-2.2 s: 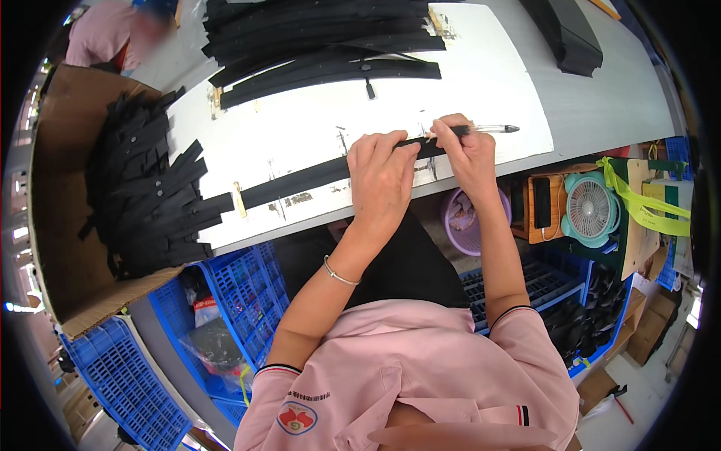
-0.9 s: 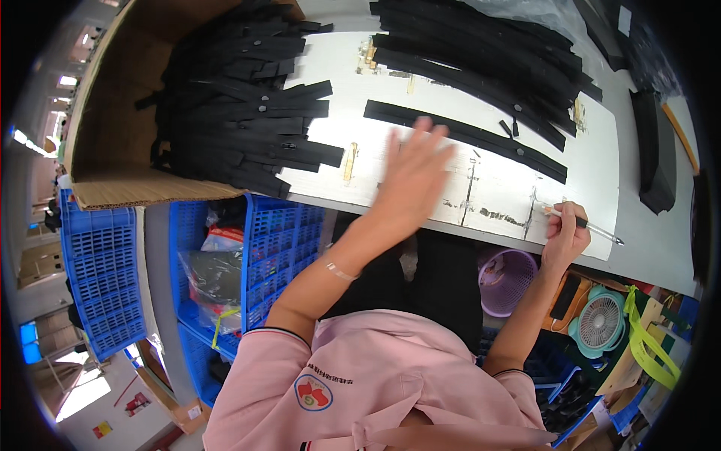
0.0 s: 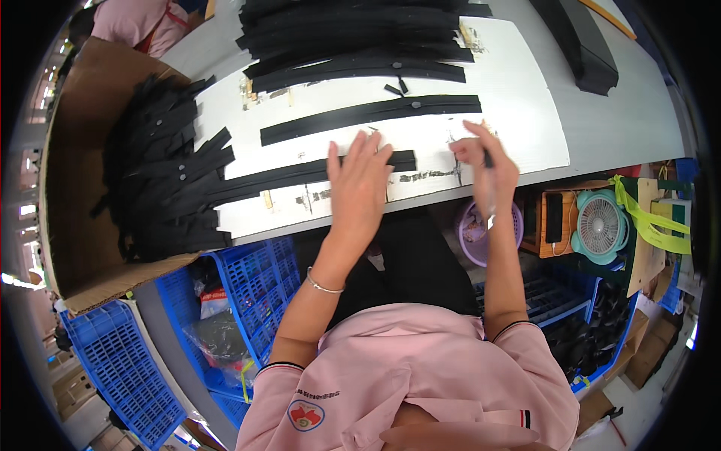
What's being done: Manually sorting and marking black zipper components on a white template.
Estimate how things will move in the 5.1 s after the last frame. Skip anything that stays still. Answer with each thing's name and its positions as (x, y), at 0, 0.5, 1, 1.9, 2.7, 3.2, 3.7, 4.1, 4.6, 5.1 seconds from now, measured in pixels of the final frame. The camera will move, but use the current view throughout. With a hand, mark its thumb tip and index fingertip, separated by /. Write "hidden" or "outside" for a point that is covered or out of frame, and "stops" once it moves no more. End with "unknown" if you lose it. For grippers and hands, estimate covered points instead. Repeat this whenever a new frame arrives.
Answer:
clear pen with black grip: (490, 175) (479, 192) (507, 184) (360, 150) (354, 158) (439, 140) (434, 140) (435, 143) (426, 147) (510, 137)
black zipper: (302, 174) (337, 166) (377, 160) (364, 163) (362, 167) (366, 165) (365, 164) (371, 164) (375, 162) (382, 161)
left hand: (385, 171)/(385, 152) (368, 194)/(351, 159) (326, 208)/(296, 179) (337, 206)/(302, 177) (337, 207)/(303, 177) (330, 208)/(300, 180) (344, 204)/(313, 172) (375, 174)/(372, 164) stops
right hand: (462, 144)/(463, 123) (455, 188)/(470, 153) (488, 167)/(494, 144) (323, 161)/(325, 158) (319, 174)/(325, 175) (395, 140)/(397, 143) (392, 143)/(396, 145) (394, 144)/(398, 148) (390, 156)/(396, 162) (472, 131)/(470, 142)

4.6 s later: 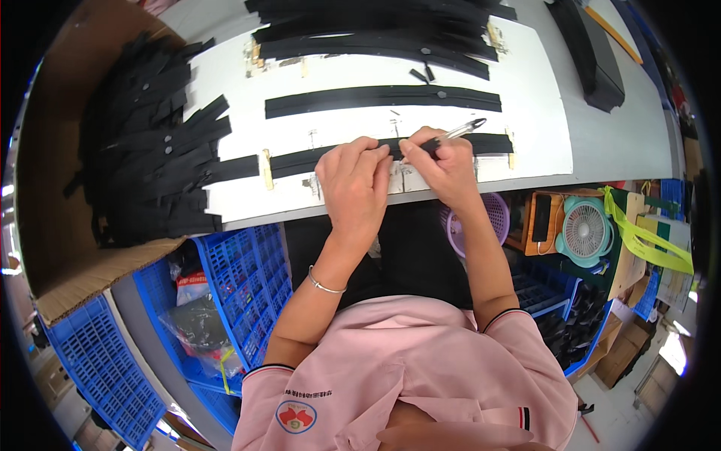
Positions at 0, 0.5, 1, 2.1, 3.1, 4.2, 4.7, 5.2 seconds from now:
clear pen with black grip: (444, 139) (524, 140) (509, 141) (535, 149) (536, 143) (500, 198) (507, 190) (374, 124)
black zipper: (390, 149) (393, 148) (387, 151) (390, 119) (389, 96) stops
black zipper: hidden hidden hidden hidden (213, 175) (390, 148) stops
left hand: (385, 161)/(384, 152) (383, 161)/(382, 152) (459, 152)/(458, 143) (443, 153)/(440, 115) (275, 150)/(269, 145) (364, 192)/(351, 158) (335, 190)/(319, 158) (343, 190)/(315, 156)
right hand: (406, 145)/(410, 151) (489, 129)/(484, 139) (478, 131)/(475, 136) (502, 138)/(497, 142) (507, 129)/(502, 132) (495, 165)/(504, 146) (500, 160)/(504, 143) (334, 135)/(330, 137)

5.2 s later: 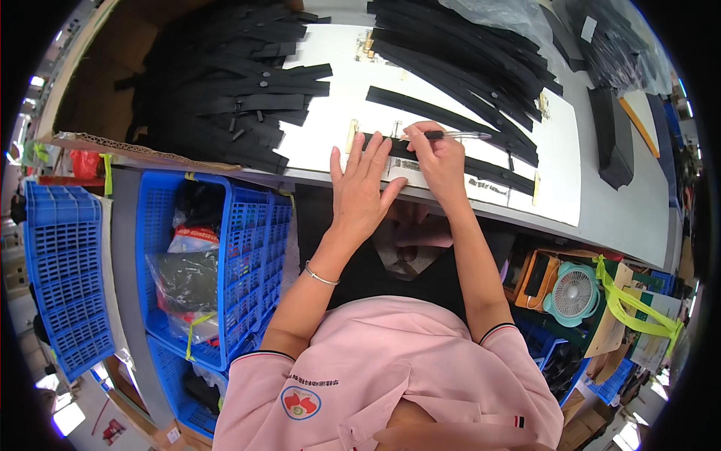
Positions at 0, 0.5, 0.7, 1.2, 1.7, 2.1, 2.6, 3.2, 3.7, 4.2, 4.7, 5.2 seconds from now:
clear pen with black grip: (446, 135) (436, 137) (437, 137) (423, 138) (495, 156) (494, 157) (485, 157) (546, 179) (540, 177) (538, 180) (532, 180) (529, 185)
black zipper: (457, 120) (457, 120) (457, 120) (457, 120) (457, 120) (457, 120) (457, 120) (457, 120) (452, 90) (464, 115) stops
left hand: (401, 181)/(389, 144) (403, 182)/(384, 141) (401, 183)/(383, 141) (398, 180)/(381, 142) (396, 182)/(379, 141) (446, 201)/(444, 160) (441, 198)/(443, 163) (438, 193)/(441, 162) (491, 129)/(493, 110) (496, 182)/(497, 176) (493, 181)/(495, 175) (492, 181)/(501, 165)
right hand: (414, 132)/(407, 133) (404, 134)/(406, 142) (404, 135)/(406, 144) (397, 147)/(398, 154) (468, 150)/(461, 156) (466, 148)/(462, 153) (460, 157)/(458, 162) (522, 169)/(514, 174) (519, 168)/(511, 169) (516, 168)/(508, 171) (512, 169)/(506, 173) (509, 177)/(505, 184)

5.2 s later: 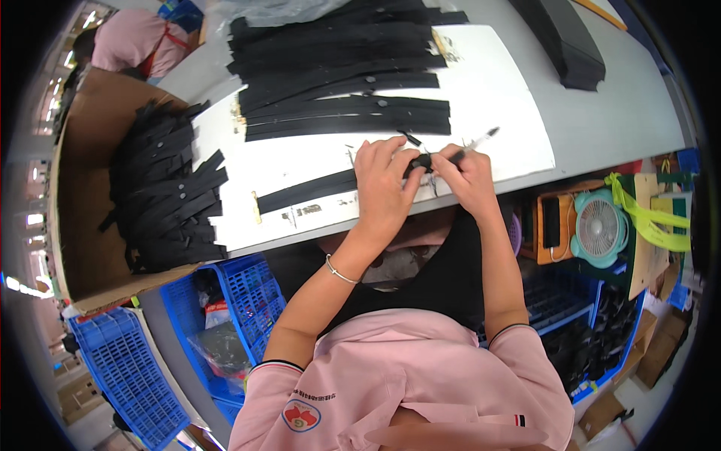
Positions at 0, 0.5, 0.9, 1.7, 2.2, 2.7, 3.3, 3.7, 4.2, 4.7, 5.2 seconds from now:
clear pen with black grip: (465, 151) (490, 149) (492, 145) (493, 146) (438, 206) (479, 196) (353, 174) (332, 168) (329, 176) (341, 177) (400, 156)
black zipper: (353, 180) (332, 74) (331, 104) (331, 104) (331, 104) (331, 104) hidden hidden hidden hidden hidden
black zipper: hidden hidden hidden (246, 203) (324, 188) (358, 179) stops
left hand: (418, 171)/(415, 150) (391, 71)/(371, 32) (307, 147)/(288, 115) (304, 189)/(300, 170) (394, 197)/(373, 160) (326, 222)/(286, 195) stops
right hand: (435, 157)/(437, 164) (453, 148)/(449, 156) (457, 142)/(453, 151) (457, 136)/(450, 134) (430, 188)/(422, 166) (465, 178)/(465, 153) (318, 179)/(314, 172) (300, 181)/(312, 187) (302, 189)/(312, 195) (310, 192)/(318, 198) (367, 160)/(379, 172)

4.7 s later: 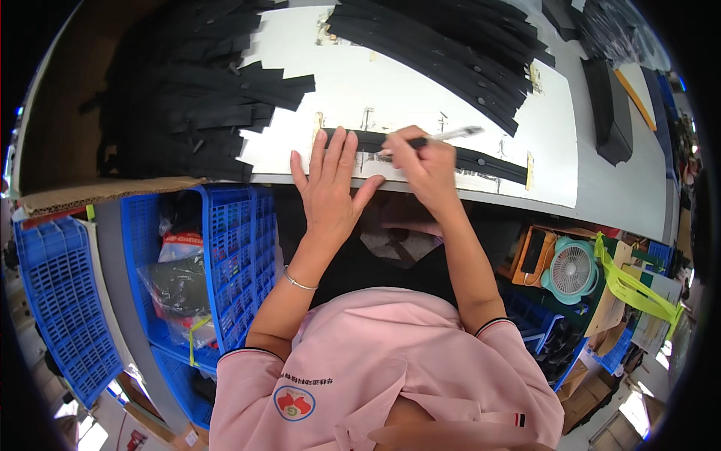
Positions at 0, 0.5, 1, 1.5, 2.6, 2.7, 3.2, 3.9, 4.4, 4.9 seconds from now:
clear pen with black grip: (430, 140) (481, 146) (477, 152) (473, 153) (532, 194) (519, 206) (513, 210) (530, 161) (523, 167) (516, 163)
black zipper: (434, 152) (427, 151) (427, 151) (426, 150) (427, 151) (425, 151) (428, 148) (419, 147) stops
left hand: (377, 180)/(351, 138) (375, 179)/(349, 139) (428, 162)/(430, 152) (426, 161)/(428, 154) (418, 160)/(420, 152) (419, 160)/(420, 153) (429, 156)/(430, 147) (482, 165)/(483, 158) (481, 169)/(483, 163) (479, 164)/(482, 155)
right hand: (393, 140)/(392, 149) (453, 136)/(452, 151) (451, 137)/(450, 150) (444, 147)/(446, 161) (513, 166)/(517, 155) (507, 177)/(518, 162) (506, 182)/(513, 165) (509, 151)/(504, 153) (505, 153)/(499, 158) (497, 157)/(495, 166)

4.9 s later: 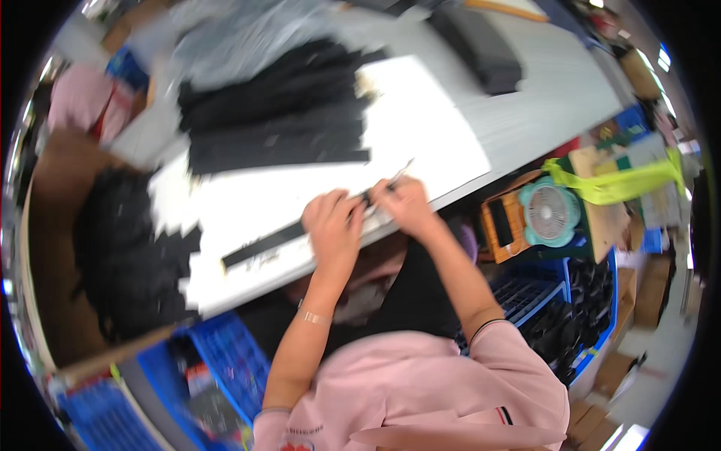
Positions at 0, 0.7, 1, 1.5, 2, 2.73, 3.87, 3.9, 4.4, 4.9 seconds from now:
clear pen with black grip: (394, 182) (394, 180) (409, 170) (419, 166) (422, 165) (411, 182) (407, 221) (407, 221) (406, 224) (419, 215)
black zipper: (304, 228) (266, 155) (282, 163) stops
black zipper: hidden hidden hidden hidden (169, 290) (230, 262) (315, 224) stops
left hand: (358, 209)/(354, 201) (307, 132)/(301, 98) (285, 209)/(271, 177) (207, 287)/(185, 280) (207, 276)/(190, 254) (294, 243)/(286, 228) (275, 277)/(244, 254) (274, 278)/(243, 255) (274, 282)/(237, 262) (282, 274)/(247, 253)
right hand: (371, 191)/(378, 198) (368, 187)/(370, 193) (381, 176)/(381, 188) (393, 167)/(388, 177) (395, 167)/(389, 176) (387, 176)/(380, 165) (396, 206)/(397, 186) (397, 206)/(397, 186) (397, 208)/(395, 190) (409, 197)/(404, 179)

